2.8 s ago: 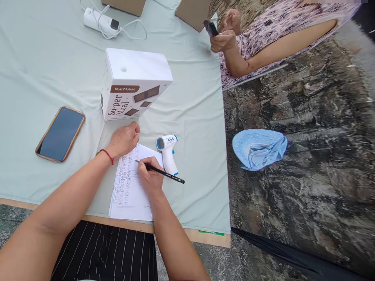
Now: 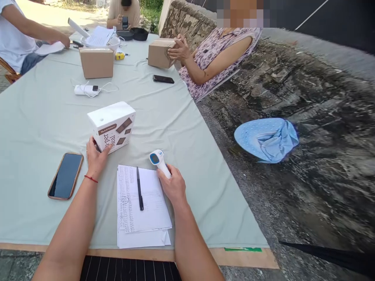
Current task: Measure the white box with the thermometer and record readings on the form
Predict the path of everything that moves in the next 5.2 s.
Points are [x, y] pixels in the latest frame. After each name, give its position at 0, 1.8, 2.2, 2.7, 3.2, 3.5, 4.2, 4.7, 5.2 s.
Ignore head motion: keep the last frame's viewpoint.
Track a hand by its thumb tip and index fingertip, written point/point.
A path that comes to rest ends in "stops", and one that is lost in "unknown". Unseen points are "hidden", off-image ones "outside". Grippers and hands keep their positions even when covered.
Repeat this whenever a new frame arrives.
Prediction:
white Super Meal box: [112, 127] [136, 140] [121, 132] [102, 125] [107, 124] [109, 128] stops
black pen: [139, 189] [139, 189] [139, 189] [139, 189] [139, 189] [140, 190] [157, 194] [156, 192] [153, 193]
left hand: [110, 144]/[98, 135] [130, 154]/[122, 145] [117, 147]/[106, 138] [106, 141]/[92, 132] [106, 147]/[101, 157] [129, 160]/[121, 164] [132, 171]/[130, 169] stops
right hand: [159, 169]/[163, 164] [151, 168]/[147, 169] [152, 173]/[151, 169] [153, 172]/[152, 168] [157, 170]/[166, 163] [144, 178]/[148, 172] [155, 181]/[147, 176] [142, 187]/[142, 189] [141, 189]/[141, 190]

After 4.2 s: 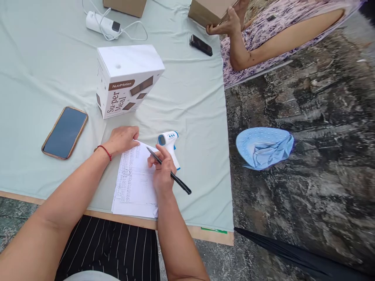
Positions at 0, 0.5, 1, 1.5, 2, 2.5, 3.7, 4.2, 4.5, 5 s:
white Super Meal box: [127, 80] [127, 80] [127, 80] [127, 80] [127, 80] [127, 80] [122, 80] [138, 97] [151, 106] [159, 108]
white and blue infrared thermometer: [169, 146] [169, 146] [169, 146] [169, 146] [169, 146] [169, 146] [167, 140] [181, 136] [178, 130] [181, 132]
black pen: [170, 172] [164, 169] [161, 169] [162, 168] [162, 168] [162, 169] [139, 157] stops
left hand: [135, 143]/[133, 141] [134, 143]/[133, 141] [134, 144]/[133, 141] [135, 144]/[133, 141] [134, 144]/[134, 141] [135, 143]/[133, 141] [117, 110]/[85, 85] [121, 107]/[116, 99] [133, 117]/[129, 106] [138, 123]/[131, 100]
right hand: [161, 157]/[153, 152] [143, 161]/[142, 163] [141, 162]/[140, 164] [142, 162]/[141, 164] [143, 163]/[142, 164] [143, 162]/[142, 164] [159, 152]/[161, 142] [169, 146]/[162, 145] [166, 143]/[156, 144] [171, 141]/[159, 142]

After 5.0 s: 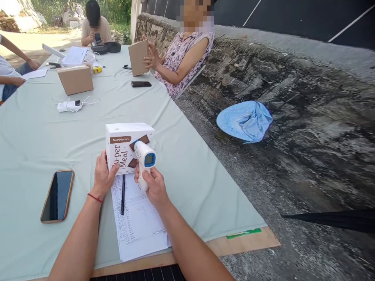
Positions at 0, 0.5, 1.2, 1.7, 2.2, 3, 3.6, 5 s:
white Super Meal box: [128, 147] [127, 147] [108, 143] [95, 140] [108, 141] stops
white and blue infrared thermometer: [144, 162] [142, 164] [148, 170] [148, 169] [151, 177] stops
black pen: [123, 194] [123, 194] [123, 194] [123, 194] [121, 198] [148, 198] [145, 201] [149, 199]
right hand: [142, 170]/[138, 173] [140, 174]/[136, 173] [142, 176]/[143, 175] [145, 178]/[150, 168] [136, 188]/[125, 183] [139, 195]/[140, 195] [138, 197]/[139, 199] [140, 195]/[141, 198]

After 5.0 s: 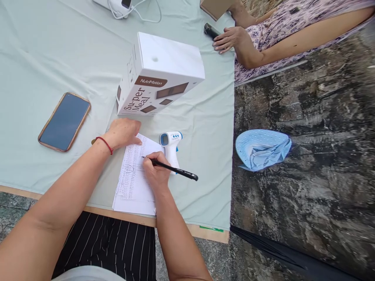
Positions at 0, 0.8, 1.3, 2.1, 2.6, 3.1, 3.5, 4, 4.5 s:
white Super Meal box: [159, 75] [159, 75] [159, 75] [159, 75] [147, 77] [175, 100] [184, 103] [186, 106] [186, 106]
white and blue infrared thermometer: [171, 148] [171, 148] [171, 148] [171, 148] [168, 140] [199, 135] [204, 135] stops
black pen: [171, 169] [170, 169] [170, 169] [148, 163] [133, 157] stops
left hand: [139, 143]/[134, 136] [138, 143]/[134, 137] [138, 143]/[134, 137] [131, 99]/[104, 70] [128, 98]/[109, 77] [147, 115]/[141, 96] [151, 123]/[146, 94] [152, 125]/[148, 95] [148, 127]/[149, 95]
right hand: [147, 159]/[147, 162] [147, 160]/[147, 163] [148, 159]/[148, 162] [148, 151]/[142, 139] [161, 144]/[167, 140] [187, 145]/[172, 138] [190, 145]/[172, 136] [192, 145]/[174, 133] [188, 146]/[174, 131]

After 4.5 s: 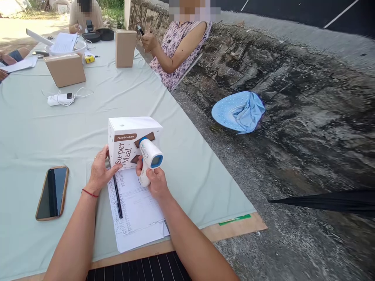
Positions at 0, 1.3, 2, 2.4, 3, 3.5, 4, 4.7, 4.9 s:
white Super Meal box: [132, 142] [80, 136] [93, 140] stops
white and blue infrared thermometer: [149, 159] [146, 159] [149, 169] stops
black pen: [118, 196] [118, 196] [118, 205] [153, 181] [148, 195] stops
left hand: [121, 165]/[110, 144] [76, 154]/[65, 147] [109, 159]/[111, 157] [117, 162]/[119, 159] [122, 164]/[123, 161] stops
right hand: [147, 169]/[138, 159] [141, 169]/[147, 160] [128, 188]/[121, 191] [142, 180]/[148, 181] [136, 191]/[138, 193] [136, 192]/[138, 194] stops

